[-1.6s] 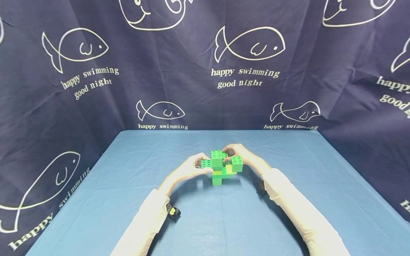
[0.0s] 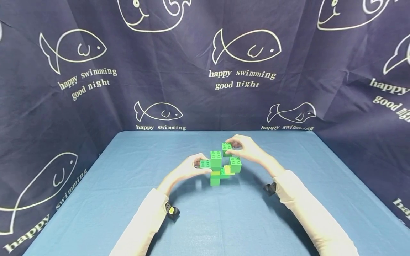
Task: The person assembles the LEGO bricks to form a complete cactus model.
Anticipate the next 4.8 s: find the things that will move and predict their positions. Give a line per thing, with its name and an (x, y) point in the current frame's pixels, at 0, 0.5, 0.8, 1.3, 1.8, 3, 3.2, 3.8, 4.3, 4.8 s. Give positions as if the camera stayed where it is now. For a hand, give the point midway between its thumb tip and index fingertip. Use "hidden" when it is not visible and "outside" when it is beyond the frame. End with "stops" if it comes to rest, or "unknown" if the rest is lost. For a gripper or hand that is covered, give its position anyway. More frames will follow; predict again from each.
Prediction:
green square LEGO block: (227, 149) (226, 145) (226, 143) (223, 143) (219, 147) stops
left hand: (214, 168) (214, 168) (214, 168) (214, 168) (214, 169) (214, 168) (214, 169) (214, 168) (214, 167) (205, 154)
right hand: (230, 148) (229, 144) (229, 142) (226, 143) (222, 147) (220, 149) stops

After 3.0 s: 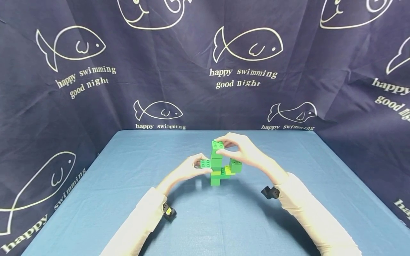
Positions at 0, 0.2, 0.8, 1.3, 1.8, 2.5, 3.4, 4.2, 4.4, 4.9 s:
left hand: (214, 168) (215, 169) (215, 168) (215, 167) (205, 154) (202, 152) (203, 157) (204, 160) (203, 160) (200, 158)

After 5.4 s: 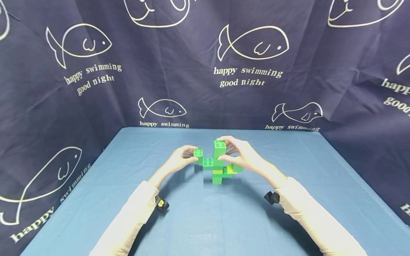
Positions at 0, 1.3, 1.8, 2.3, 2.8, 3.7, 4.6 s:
right hand: (222, 151) (222, 151) (222, 150) (222, 150) (222, 150) (222, 150) (234, 152)

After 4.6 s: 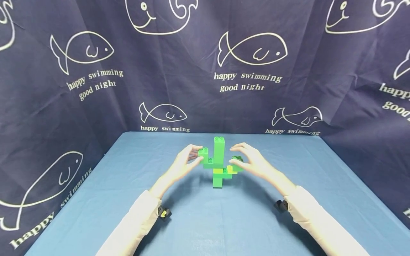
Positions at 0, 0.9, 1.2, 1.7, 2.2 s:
right hand: (234, 157) (238, 164) stops

